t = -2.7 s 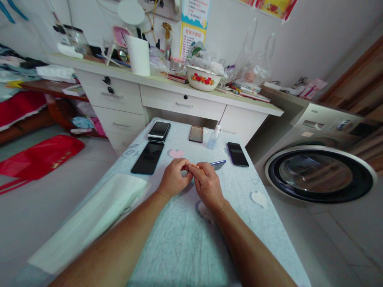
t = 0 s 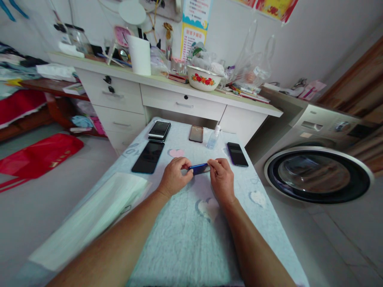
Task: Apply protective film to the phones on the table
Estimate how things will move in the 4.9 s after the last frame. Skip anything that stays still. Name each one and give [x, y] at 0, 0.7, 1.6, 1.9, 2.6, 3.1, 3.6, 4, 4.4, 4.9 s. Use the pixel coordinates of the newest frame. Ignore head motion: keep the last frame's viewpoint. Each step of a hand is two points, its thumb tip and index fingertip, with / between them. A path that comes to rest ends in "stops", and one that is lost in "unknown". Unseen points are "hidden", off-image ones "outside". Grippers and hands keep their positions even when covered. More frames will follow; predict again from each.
right hand: [213, 166]/[206, 162] [197, 171]/[190, 167] [198, 170]/[191, 166] [204, 169]/[197, 164] [214, 165]/[207, 161] [221, 162]/[216, 159] [226, 161]/[222, 158] [224, 162]/[218, 159] [215, 165]/[209, 162] [205, 168]/[198, 164]

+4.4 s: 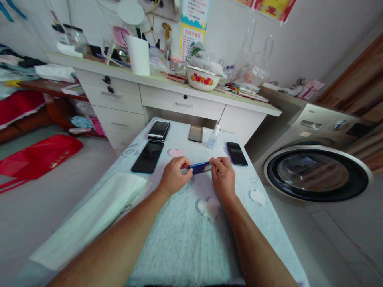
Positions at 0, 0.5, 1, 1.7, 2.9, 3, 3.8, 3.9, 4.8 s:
right hand: [215, 164]/[208, 161] [204, 167]/[198, 163] [197, 170]/[190, 165] [197, 170]/[190, 165] [195, 171]/[187, 165] [197, 170]/[189, 165] [214, 164]/[207, 161] [216, 163]/[209, 160] [226, 160]/[221, 158]

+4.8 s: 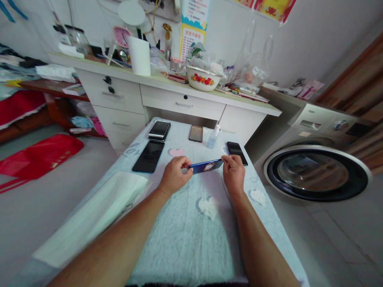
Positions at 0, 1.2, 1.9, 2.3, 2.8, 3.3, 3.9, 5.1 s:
right hand: [226, 160]/[221, 157] [222, 161]/[217, 159] [211, 165]/[203, 162] [203, 167]/[196, 163] [196, 171]/[188, 165] [196, 170]/[187, 166] [207, 166]/[200, 163] [225, 160]/[219, 158]

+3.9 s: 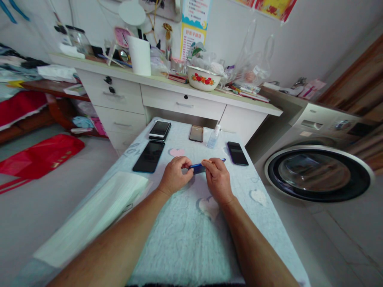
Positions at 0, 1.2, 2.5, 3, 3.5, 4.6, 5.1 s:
left hand: [190, 170]/[190, 169] [190, 169]/[190, 168] [188, 168]/[189, 167] [186, 167]/[187, 166] [189, 164]/[192, 160] stops
right hand: [207, 166]/[200, 163] [225, 160]/[220, 158] [226, 159]/[224, 159] [225, 160]/[222, 159] [224, 159]/[221, 159] [219, 163]/[217, 162] [219, 162]/[216, 162]

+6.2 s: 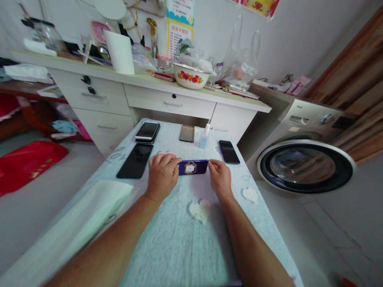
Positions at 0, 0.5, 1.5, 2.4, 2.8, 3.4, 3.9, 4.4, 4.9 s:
right hand: [209, 163]/[207, 162] [210, 171]/[204, 174] [209, 164]/[207, 163] [208, 168]/[204, 169] [209, 162]/[208, 161] [208, 169]/[204, 170] [209, 171]/[204, 171] [209, 162]/[208, 162] [207, 167]/[205, 167]

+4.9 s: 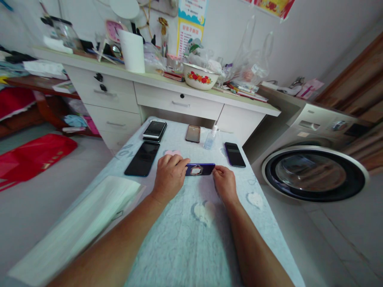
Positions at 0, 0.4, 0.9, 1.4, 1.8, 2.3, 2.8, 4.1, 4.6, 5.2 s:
right hand: [213, 169]/[211, 168] [215, 166]/[213, 165] [214, 167]/[212, 165] [215, 166]/[212, 164] [212, 171]/[208, 170] [213, 168]/[210, 168] [216, 164]/[213, 163] [216, 174]/[210, 174] [217, 169]/[214, 169] [203, 174]/[198, 175]

